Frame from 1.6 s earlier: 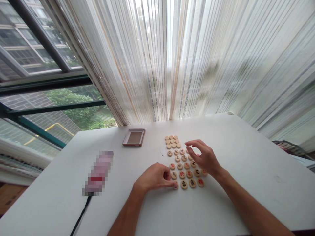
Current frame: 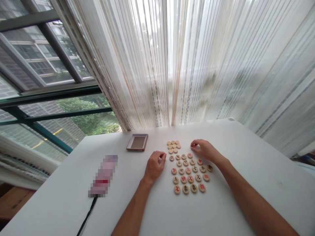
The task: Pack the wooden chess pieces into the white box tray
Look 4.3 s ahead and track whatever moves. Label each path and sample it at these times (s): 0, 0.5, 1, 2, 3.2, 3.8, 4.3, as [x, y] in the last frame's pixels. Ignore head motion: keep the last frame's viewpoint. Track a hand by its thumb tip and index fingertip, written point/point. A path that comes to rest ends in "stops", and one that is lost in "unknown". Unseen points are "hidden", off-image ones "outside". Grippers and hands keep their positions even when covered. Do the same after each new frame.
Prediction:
round wooden chess piece with red character: [192, 146] [177, 158] [174, 159] stops
left hand: [165, 155]/[167, 156] [177, 165]/[176, 157] [175, 164]/[176, 158] [174, 159]/[172, 157] stops
right hand: [192, 147]/[192, 148] [178, 157]/[175, 153] [176, 161]/[174, 157] stops

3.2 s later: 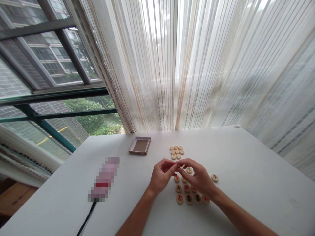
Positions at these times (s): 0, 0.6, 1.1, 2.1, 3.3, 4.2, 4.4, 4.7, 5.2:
right hand: [180, 170]/[177, 165] [181, 167]/[178, 165] [180, 170]/[178, 166] [189, 158]/[185, 155] [181, 166]/[181, 166] [180, 170]/[178, 167] [180, 171]/[178, 167] [179, 171]/[177, 168] [179, 172]/[176, 169]

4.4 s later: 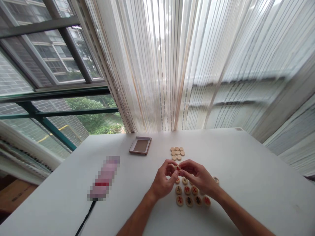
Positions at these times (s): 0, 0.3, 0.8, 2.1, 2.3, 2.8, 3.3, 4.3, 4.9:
round wooden chess piece with red character: [178, 168] [177, 169] [177, 168] [170, 179] [169, 181] stops
round wooden chess piece with red character: [183, 153] [183, 153] [183, 153] [183, 153] [183, 153] [183, 153] [184, 153] [192, 153] [179, 166]
left hand: [179, 170]/[178, 167] [176, 167]/[177, 167] [177, 167]/[176, 168] [171, 178]/[172, 176] [171, 178]/[172, 178] [171, 179]/[172, 178] [169, 167]/[168, 172] [170, 167]/[169, 171] [181, 175]/[180, 166]
right hand: [180, 173]/[178, 168] [179, 173]/[177, 170] [179, 174]/[177, 170] [185, 180]/[178, 181] [186, 180]/[178, 182] [187, 180]/[178, 181] [188, 155]/[182, 152] [190, 155]/[189, 154] [185, 169]/[181, 161]

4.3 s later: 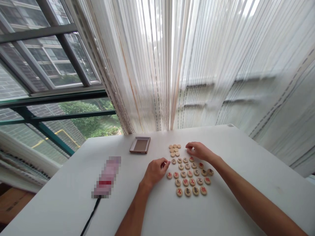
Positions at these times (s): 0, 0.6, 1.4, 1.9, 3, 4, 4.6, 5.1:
round wooden chess piece with red character: [188, 148] [177, 159] [176, 161] [178, 162] [179, 163] stops
left hand: [169, 162]/[168, 166] [179, 169]/[178, 160] [178, 166]/[176, 157] [179, 167]/[181, 158] [179, 167]/[178, 161] [179, 167]/[177, 161] [180, 168]/[178, 163] [182, 170]/[181, 166]
right hand: [187, 151]/[186, 150] [182, 162]/[179, 155] [183, 162]/[180, 160] [182, 165]/[180, 162] [182, 168]/[180, 161] [182, 166]/[180, 161] [182, 167]/[180, 163] [182, 166]/[182, 166]

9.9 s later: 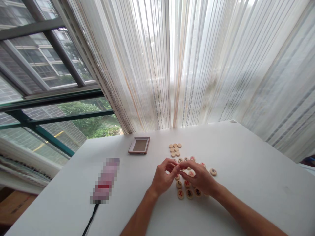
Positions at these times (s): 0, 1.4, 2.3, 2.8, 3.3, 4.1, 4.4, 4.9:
round wooden chess piece with red character: [178, 166] [178, 166] [180, 166] [180, 165] [179, 165] [179, 166] [169, 165] [171, 189]
left hand: [180, 167]/[178, 166] [180, 169]/[178, 163] [182, 171]/[180, 165] [180, 167]/[179, 163] [179, 168]/[179, 164] [178, 166]/[175, 165] [171, 165]/[170, 163] [173, 194]/[171, 189]
right hand: [181, 172]/[179, 168] [183, 169]/[178, 164] [182, 167]/[180, 165] [181, 169]/[179, 164] [181, 169]/[179, 164] [181, 168]/[178, 166] [183, 164]/[181, 163] [185, 161]/[183, 162]

